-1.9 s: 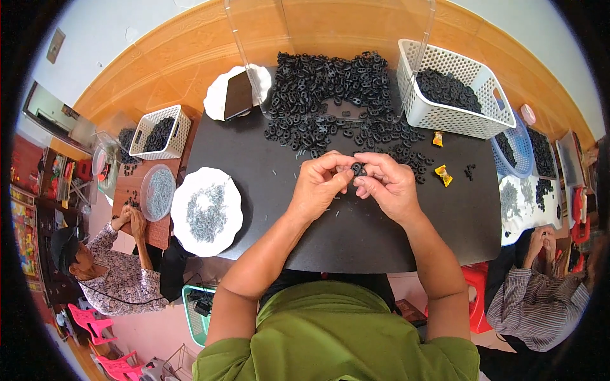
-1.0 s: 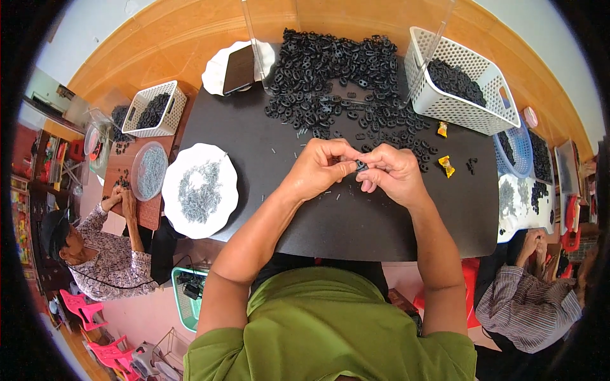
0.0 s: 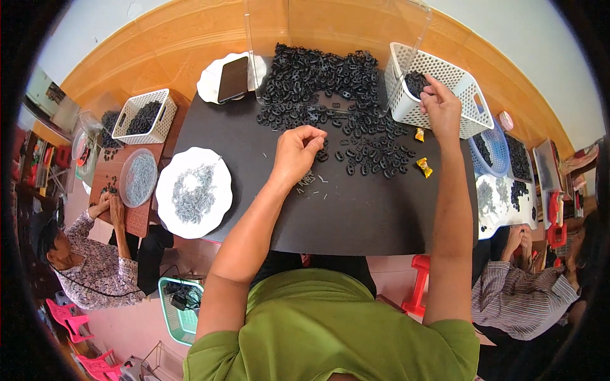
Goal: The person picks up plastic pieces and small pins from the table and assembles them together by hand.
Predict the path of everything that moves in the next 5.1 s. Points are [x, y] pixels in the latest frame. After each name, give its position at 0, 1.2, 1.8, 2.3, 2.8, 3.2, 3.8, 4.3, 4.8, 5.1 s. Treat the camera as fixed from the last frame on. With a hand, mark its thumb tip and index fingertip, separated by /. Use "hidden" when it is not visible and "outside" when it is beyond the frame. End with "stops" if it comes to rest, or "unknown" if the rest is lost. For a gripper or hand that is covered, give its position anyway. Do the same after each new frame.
small black plastic bar with pin: hidden hidden hidden [347, 158] hidden hidden hidden [356, 153] stops
left hand: [321, 139]/[322, 137] [321, 183]/[324, 176] [335, 161]/[336, 157] [341, 158]/[343, 160] [335, 154]/[338, 148] [331, 159]/[336, 152] [342, 155]/[347, 143] [346, 157]/[350, 146] [345, 155]/[349, 143] [342, 155]/[346, 148]
right hand: [424, 93]/[423, 85] [367, 142]/[367, 145] [355, 155]/[348, 146] [350, 164]/[349, 156] [369, 144]/[367, 137] [386, 130]/[384, 124] [366, 151]/[364, 143] [362, 157]/[360, 147] [364, 156]/[362, 146] [366, 154]/[364, 145]

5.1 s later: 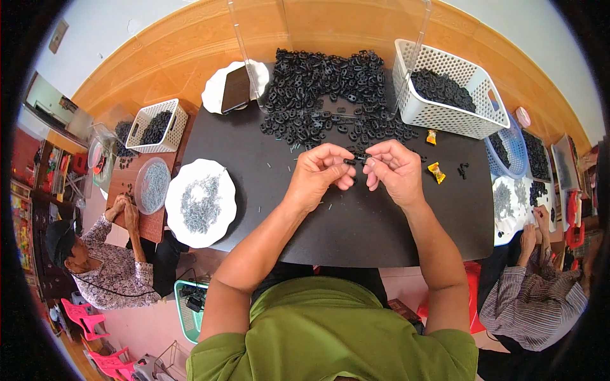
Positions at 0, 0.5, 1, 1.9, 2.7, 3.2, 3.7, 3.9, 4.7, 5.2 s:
black oval plastic ring: [351, 162] [350, 157] [354, 159] [356, 173] [353, 181] [352, 189] [355, 184] hidden hidden hidden
left hand: [346, 164]/[350, 156] [344, 161]/[348, 145] [347, 164]/[350, 153] [350, 178]/[343, 180] [348, 187]/[339, 187] [347, 194]/[339, 194] [351, 188]/[347, 190] [338, 158]/[336, 162] [325, 154]/[322, 155] [324, 186]/[324, 180]
right hand: [371, 161]/[369, 152] [368, 164]/[366, 155] [363, 165]/[362, 156] [361, 180]/[351, 165] [359, 188]/[350, 175] [354, 194]/[349, 183] [355, 190]/[352, 182] [405, 133]/[402, 119] [373, 170]/[376, 167] [381, 149]/[378, 147]

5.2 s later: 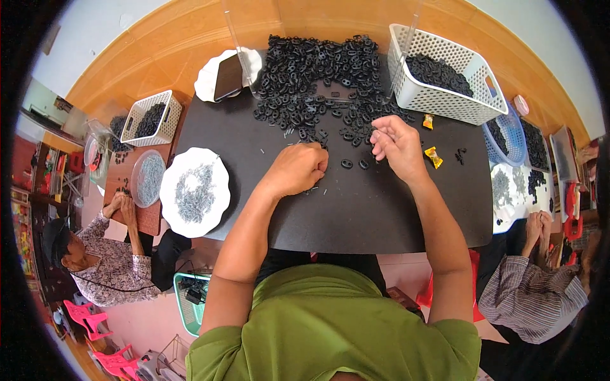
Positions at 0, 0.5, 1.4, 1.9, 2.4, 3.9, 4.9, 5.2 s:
black oval plastic ring: [347, 164] [347, 164] hidden hidden hidden [351, 146] [354, 155] [355, 156]
small black plastic bar with pin: hidden hidden [351, 153] [348, 156] [350, 150] [360, 146] stops
left hand: [319, 172]/[319, 165] [327, 154]/[327, 153] [345, 154]/[345, 158] [342, 158]/[340, 161] [345, 153]/[344, 154] [348, 151]/[354, 138] [348, 155]/[354, 151] [349, 155]/[353, 154]
right hand: [377, 133]/[374, 131] [363, 144]/[359, 139] [355, 155]/[354, 152] [351, 160]/[350, 158] [354, 149]/[351, 149] [365, 145]/[364, 142] stops

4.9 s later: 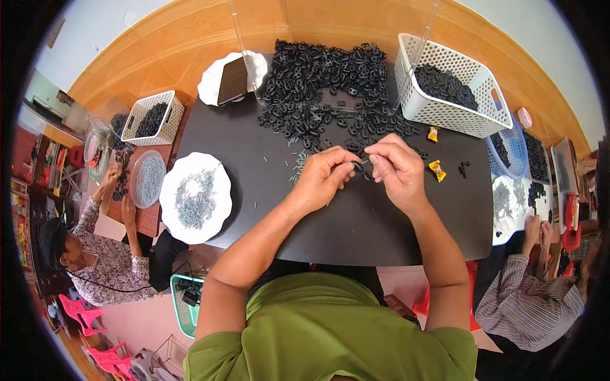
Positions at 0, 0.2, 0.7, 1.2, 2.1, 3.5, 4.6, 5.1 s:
left hand: [352, 166]/[357, 162] [352, 167]/[357, 165] [352, 162]/[356, 167] [349, 163]/[351, 169] [347, 161]/[354, 163] [342, 161]/[341, 156] [351, 169]/[352, 165] [352, 162]/[352, 165]
right hand: [374, 156]/[367, 153] [370, 160]/[365, 155] [362, 165]/[363, 159] [351, 175]/[358, 155] [355, 168]/[358, 158] [390, 142]/[391, 139] [367, 162]/[361, 156] [362, 166]/[358, 158]

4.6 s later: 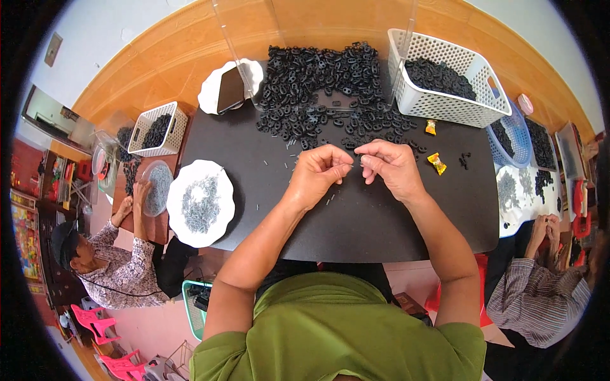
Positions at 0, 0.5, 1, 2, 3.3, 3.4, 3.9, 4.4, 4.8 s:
black oval plastic ring: hidden hidden hidden hidden hidden [372, 156] [353, 152] [365, 159] [360, 159]
left hand: [349, 167]/[349, 162] [349, 160]/[350, 162] [349, 159]/[349, 163] [365, 179]/[363, 165] [371, 159]/[371, 150] [368, 162]/[366, 157] [347, 152]/[350, 156] [360, 163]/[361, 158] [355, 158]/[362, 150]
right hand: [364, 158]/[358, 154] [360, 163]/[355, 156] [359, 165]/[355, 156] [389, 132]/[383, 125] [399, 129]/[393, 123] [396, 131]/[390, 126] [379, 149]/[374, 144] [375, 151]/[371, 147] [370, 153]/[364, 153]

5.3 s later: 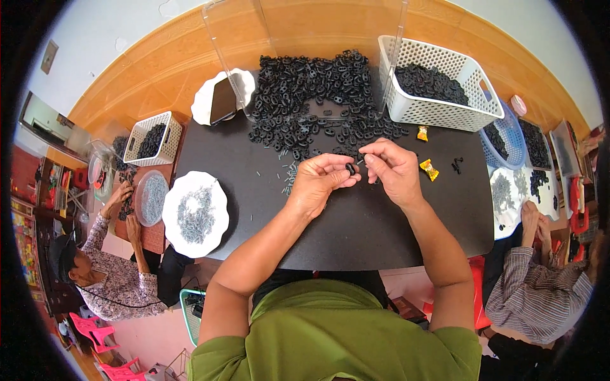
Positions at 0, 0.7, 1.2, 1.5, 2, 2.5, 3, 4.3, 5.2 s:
right hand: [368, 157]/[362, 153] [365, 161]/[360, 156] [360, 169]/[354, 158] [354, 179]/[353, 155] [352, 177]/[352, 157] [352, 174]/[352, 152] [360, 163]/[363, 166] [361, 164]/[365, 168] [351, 177]/[353, 154]

